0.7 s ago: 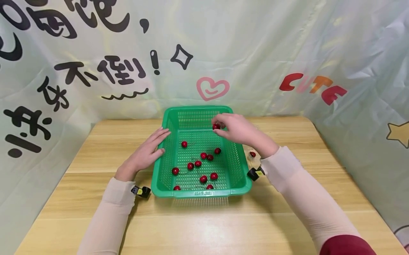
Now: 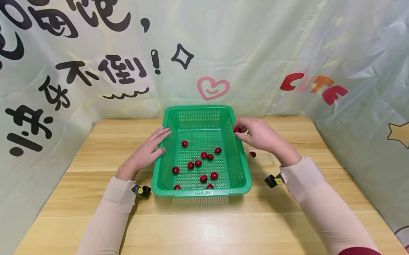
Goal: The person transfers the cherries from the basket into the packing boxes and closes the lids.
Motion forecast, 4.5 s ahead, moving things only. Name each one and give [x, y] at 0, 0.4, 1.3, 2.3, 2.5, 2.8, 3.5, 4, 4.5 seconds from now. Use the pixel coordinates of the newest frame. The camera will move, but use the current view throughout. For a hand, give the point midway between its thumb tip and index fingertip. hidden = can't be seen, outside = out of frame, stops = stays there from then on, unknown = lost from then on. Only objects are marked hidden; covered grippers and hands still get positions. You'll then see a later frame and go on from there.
red cherry: [238, 130] [243, 134] [254, 147] [255, 157] [256, 158] hidden hidden hidden [256, 158]
right hand: [238, 133] [244, 137] [255, 149] [258, 159] [257, 160] [258, 161] [260, 158] [259, 155] [260, 152]

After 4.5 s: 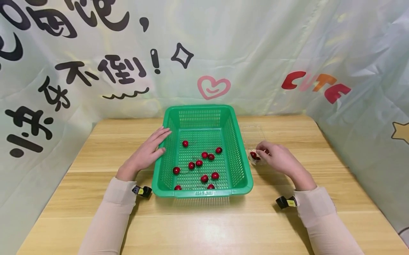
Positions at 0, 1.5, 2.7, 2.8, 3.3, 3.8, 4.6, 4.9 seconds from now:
right hand: [261, 152] [233, 132] [190, 141] [187, 144] [180, 147] [183, 146] [186, 148] [188, 150]

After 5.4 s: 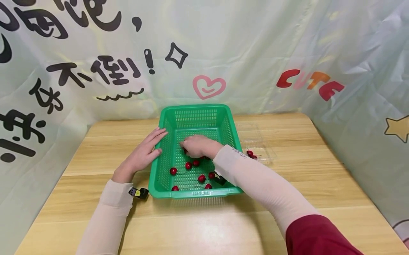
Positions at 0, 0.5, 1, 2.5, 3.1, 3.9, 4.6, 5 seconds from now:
red cherry: [185, 150] [185, 150] [182, 145] [202, 129] [216, 128] [237, 134] [250, 139] [254, 143]
right hand: [189, 153] [187, 151] [183, 147] [203, 132] [218, 130] [240, 137] [253, 140] [258, 144]

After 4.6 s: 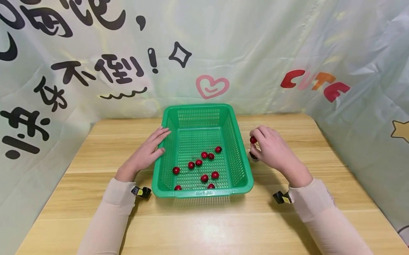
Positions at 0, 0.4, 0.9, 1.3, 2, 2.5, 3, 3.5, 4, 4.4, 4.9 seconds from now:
red cherry: [253, 140] [258, 144] [264, 147] [265, 152] [260, 161] stops
right hand: [257, 141] [262, 145] [266, 149] [267, 153] [264, 161] [264, 159] [265, 153] [261, 148] [256, 142] [245, 137] [223, 131]

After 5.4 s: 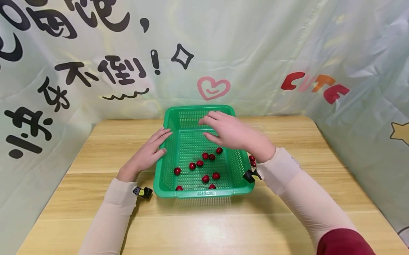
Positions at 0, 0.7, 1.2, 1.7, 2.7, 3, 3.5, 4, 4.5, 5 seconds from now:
red cherry: [192, 166] [192, 166] [192, 166] [192, 166] [190, 162] [190, 161] [190, 161] [188, 157] [187, 153] [186, 146]
right hand: [205, 131] [186, 138] [181, 145] [183, 154] [189, 165] [192, 168] [193, 166] [190, 161] [189, 157] [188, 149]

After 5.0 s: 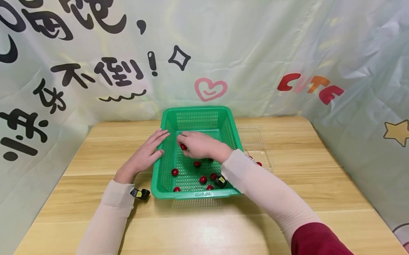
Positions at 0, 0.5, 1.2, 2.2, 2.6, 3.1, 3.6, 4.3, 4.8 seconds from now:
red cherry: [183, 147] [189, 137] [201, 128] [224, 127] [234, 130] [245, 136] [257, 143] [265, 153] [265, 158]
right hand: [185, 150] [191, 141] [205, 130] [226, 128] [236, 131] [246, 138] [260, 146] [267, 156] [267, 161]

